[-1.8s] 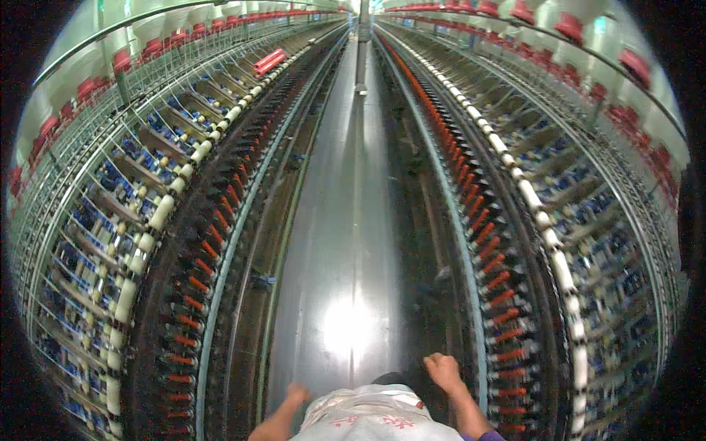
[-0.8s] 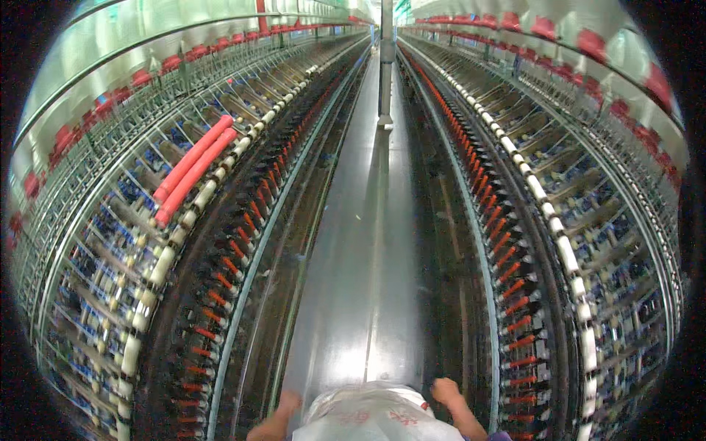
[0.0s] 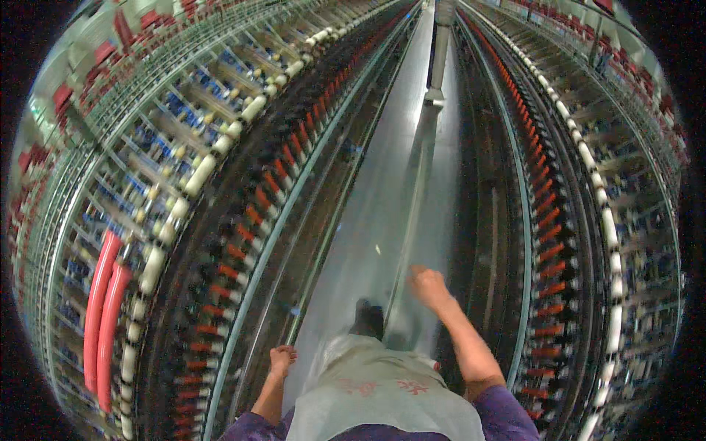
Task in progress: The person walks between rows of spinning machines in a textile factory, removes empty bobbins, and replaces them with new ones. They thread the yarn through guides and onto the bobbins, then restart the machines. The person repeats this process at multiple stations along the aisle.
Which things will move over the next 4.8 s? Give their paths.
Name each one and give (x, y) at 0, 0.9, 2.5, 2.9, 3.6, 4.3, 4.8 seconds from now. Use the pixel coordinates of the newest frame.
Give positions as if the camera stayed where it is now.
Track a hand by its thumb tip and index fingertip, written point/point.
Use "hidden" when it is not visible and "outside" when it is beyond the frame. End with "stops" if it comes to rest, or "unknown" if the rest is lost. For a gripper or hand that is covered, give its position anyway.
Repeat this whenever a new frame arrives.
empty red roving tube: hidden outside (313, 75) (196, 172) (154, 272) (207, 126) (200, 131)
full white roving bobbin with red base: hidden hidden hidden hidden (341, 6) outside outside
left hand: (289, 347)/(292, 348) (324, 14)/(316, 5) (304, 77)/(301, 85) (190, 158)/(187, 178) (138, 252)/(141, 276) (226, 104)/(216, 99) (295, 8)/(297, 1)
right hand: (410, 283)/(412, 275) (449, 116)/(450, 119) unknown

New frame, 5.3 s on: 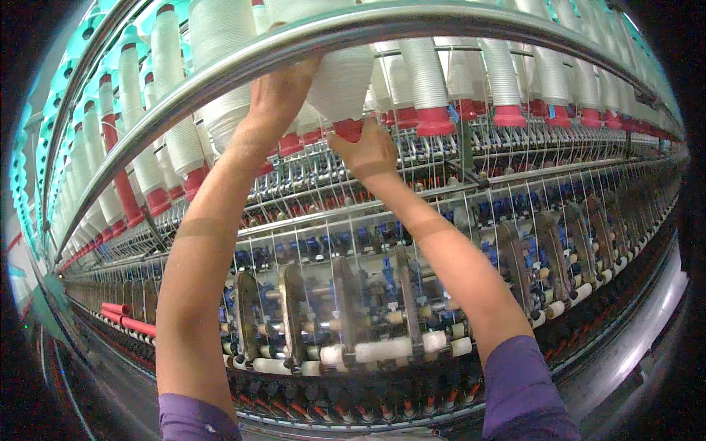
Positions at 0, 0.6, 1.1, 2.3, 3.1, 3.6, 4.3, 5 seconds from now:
full white roving bobbin with red base: (336, 64) (285, 58) (285, 58) hidden hidden hidden hidden hidden
left hand: (323, 49)/(308, 35) (312, 91)/(307, 90) (299, 41)/(293, 41) (370, 247)/(378, 245) (339, 303)/(341, 301) (358, 277)/(366, 284) (390, 260)/(390, 253) (307, 311)/(317, 299)
right hand: (334, 135)/(362, 126) (354, 110)/(345, 124) (341, 54)/(338, 45) (375, 159)/(368, 138) (365, 280)/(370, 278) (383, 263)/(388, 271) (408, 283)/(404, 283) (396, 283)/(398, 282)

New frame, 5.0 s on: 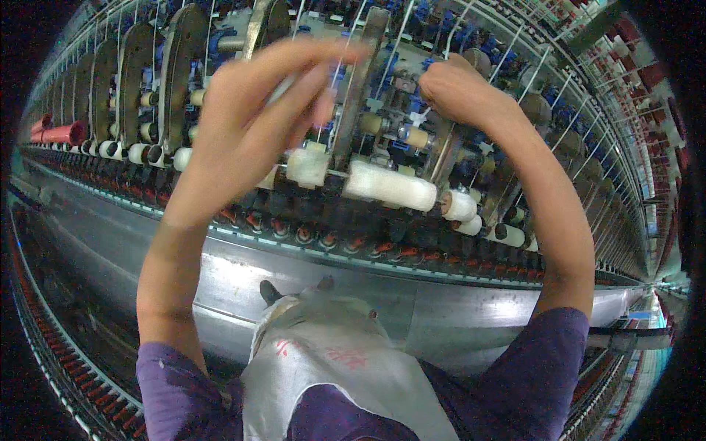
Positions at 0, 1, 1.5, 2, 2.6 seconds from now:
left hand: (321, 84)/(347, 67) (182, 325)/(189, 324) (88, 307)/(94, 303) (54, 285)/(57, 283) (60, 276)/(62, 277)
right hand: (438, 96)/(441, 97) (105, 266)/(106, 262) unknown

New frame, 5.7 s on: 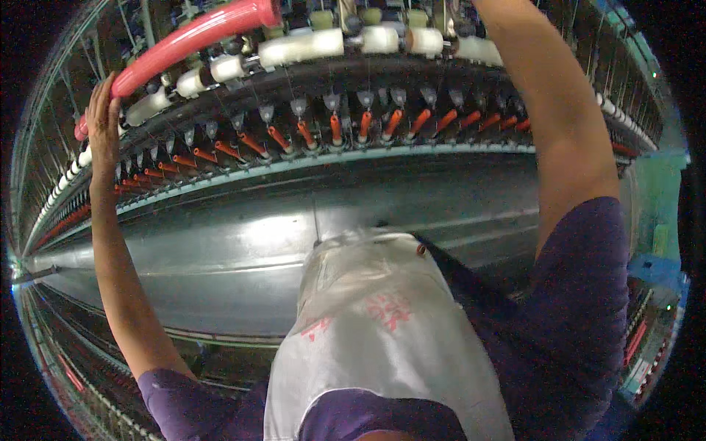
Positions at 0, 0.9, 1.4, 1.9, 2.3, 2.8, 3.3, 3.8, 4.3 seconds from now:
orange spindle bobbin with white yarn: (336, 129) (388, 128) (371, 144) (360, 185) (330, 190) (300, 193) (303, 186) (299, 192) (291, 189)
left hand: (117, 96)/(114, 73) (409, 125)/(399, 109) (391, 132)/(382, 119) (334, 134)/(345, 129) (287, 145)/(309, 142) (260, 160)/(271, 150) (253, 154)/(267, 145) (271, 156)/(277, 156) (286, 144)/(287, 130)
right hand: outside (401, 1)/outside (381, 27)/(376, 25) (401, 28)/(395, 26) (342, 210)/(341, 195) (342, 202)/(342, 199) (353, 243)/(349, 246) (354, 235)/(352, 233) (407, 234)/(404, 225)

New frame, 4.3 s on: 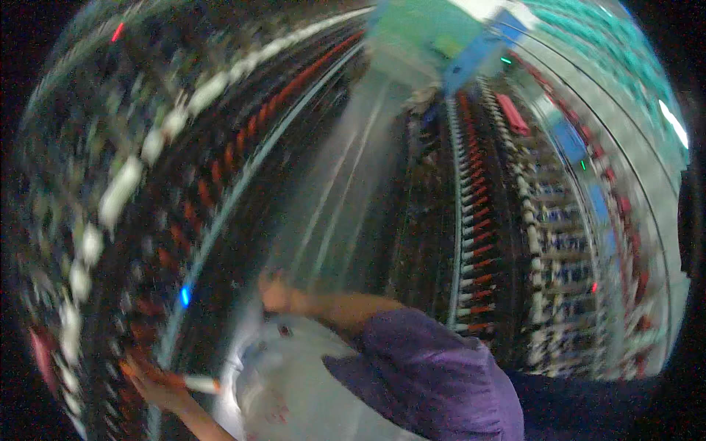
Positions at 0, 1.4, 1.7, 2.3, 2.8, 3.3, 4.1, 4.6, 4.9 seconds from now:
orange spindle bobbin with white yarn: (173, 380) (191, 301) (171, 304) (201, 308) (220, 440) outside (188, 440) (149, 287) (154, 270)
left hand: (133, 364)/(126, 354) (174, 263)/(179, 256) (138, 292)/(144, 286) (196, 296)/(205, 294) (216, 431)/(219, 437) outside (176, 437)/(180, 438) (158, 282)/(145, 275) (164, 267)/(150, 265)
right hand: (253, 316)/(246, 313) (228, 330)/(227, 324) (226, 303)/(228, 305) (161, 191)/(156, 203) (221, 248)/(213, 245) (200, 290)/(186, 285) (200, 280)/(194, 281) (165, 261)/(163, 267) (146, 239)/(140, 243)

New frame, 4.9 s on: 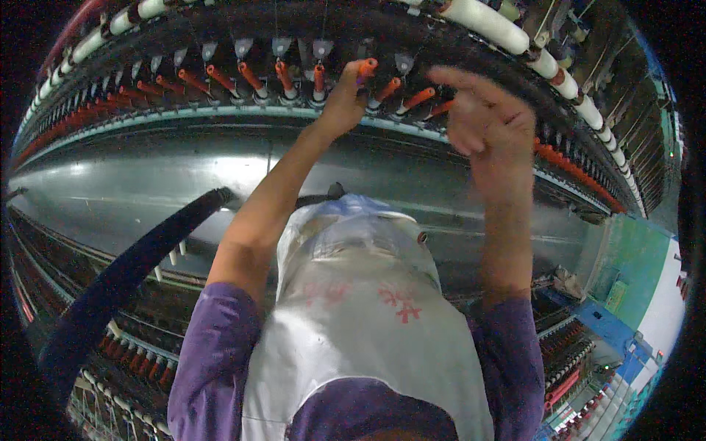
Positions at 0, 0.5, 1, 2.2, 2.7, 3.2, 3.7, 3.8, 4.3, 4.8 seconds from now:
orange spindle bobbin with white yarn: (363, 75) (352, 85) hidden hidden hidden hidden hidden hidden hidden hidden
left hand: (369, 86)/(365, 67) (357, 79)/(354, 55) (370, 59)/(363, 44) (260, 328)/(259, 329) (189, 299)/(191, 295) (125, 338)/(124, 335) (146, 402)/(147, 403) (147, 415)/(147, 415) outside unknown
right hand: (462, 95)/(440, 76) (415, 83)/(409, 81) outside (277, 210)/(267, 194) (163, 250)/(155, 240) (103, 291)/(101, 288) (103, 389)/(104, 390) (104, 407)/(104, 406) unknown

